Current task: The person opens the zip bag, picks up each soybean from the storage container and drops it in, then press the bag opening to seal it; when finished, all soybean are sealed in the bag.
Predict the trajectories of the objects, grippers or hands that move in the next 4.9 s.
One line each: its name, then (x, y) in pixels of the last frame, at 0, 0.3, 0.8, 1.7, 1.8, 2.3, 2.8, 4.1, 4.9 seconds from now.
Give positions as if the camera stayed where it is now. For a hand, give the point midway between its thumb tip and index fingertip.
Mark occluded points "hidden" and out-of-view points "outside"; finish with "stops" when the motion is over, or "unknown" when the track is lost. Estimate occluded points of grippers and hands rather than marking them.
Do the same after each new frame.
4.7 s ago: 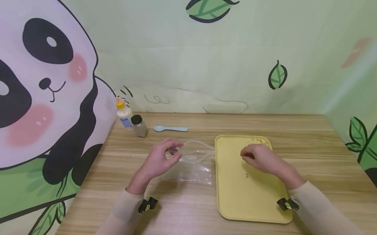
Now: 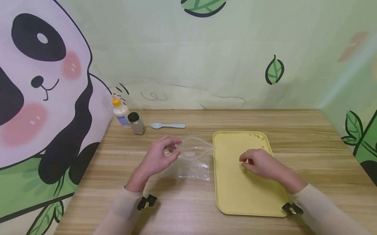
soybean: (245, 169) (245, 169) (245, 169) (244, 170) (244, 169) (243, 169) (244, 168) (233, 147) (217, 140)
right hand: (235, 159) (238, 162) (239, 164) (238, 166) (238, 166) (237, 167) (238, 165) (229, 145) (214, 140)

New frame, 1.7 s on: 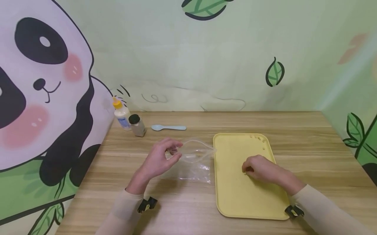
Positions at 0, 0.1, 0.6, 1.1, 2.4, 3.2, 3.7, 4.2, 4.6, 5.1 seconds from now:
soybean: (244, 172) (244, 172) (244, 171) (245, 170) (234, 148) (218, 142) (205, 142) (196, 142) hidden hidden
right hand: (239, 168) (239, 168) (238, 169) (239, 167) (229, 147) (215, 142) (203, 142) (194, 143) (195, 143) (201, 142)

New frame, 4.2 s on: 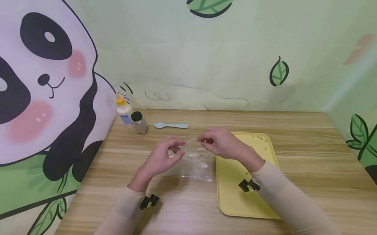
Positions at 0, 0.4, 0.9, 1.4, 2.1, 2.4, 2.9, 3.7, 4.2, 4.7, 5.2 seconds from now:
right hand: (197, 141) (198, 141) (203, 141) (213, 143) (225, 151) (230, 156) (236, 161) (241, 167) stops

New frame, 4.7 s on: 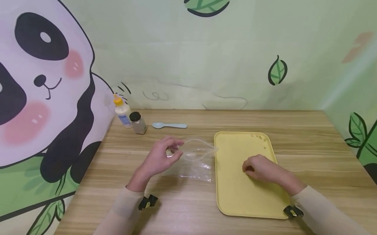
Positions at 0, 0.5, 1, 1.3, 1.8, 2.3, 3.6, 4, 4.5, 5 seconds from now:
soybean: (244, 172) (244, 171) (243, 169) (241, 162) (238, 155) (230, 148) (203, 141) (198, 139) hidden hidden
right hand: (239, 168) (239, 168) (238, 164) (236, 159) (233, 153) (226, 147) (201, 141) (196, 140) (200, 141) (209, 139)

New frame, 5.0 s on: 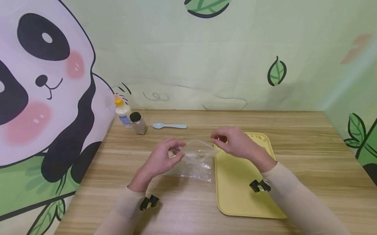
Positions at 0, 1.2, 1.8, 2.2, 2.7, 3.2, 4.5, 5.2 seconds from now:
soybean: hidden (274, 169) (274, 169) (274, 169) (273, 168) (272, 166) (270, 166) (266, 163)
right hand: (209, 139) (235, 141) (250, 148) (256, 154) (260, 160) (262, 162) (261, 164) (258, 160)

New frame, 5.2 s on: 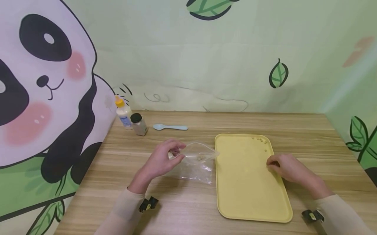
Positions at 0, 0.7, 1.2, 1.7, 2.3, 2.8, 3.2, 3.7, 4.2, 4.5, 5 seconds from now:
soybean: (267, 165) (261, 154) (251, 145) (239, 140) (222, 136) (208, 140) (199, 141) hidden hidden hidden hidden
right hand: (259, 162) (254, 152) (244, 144) (234, 140) (218, 137) (205, 140) (197, 142) (194, 143) (197, 141) (206, 135) (226, 130)

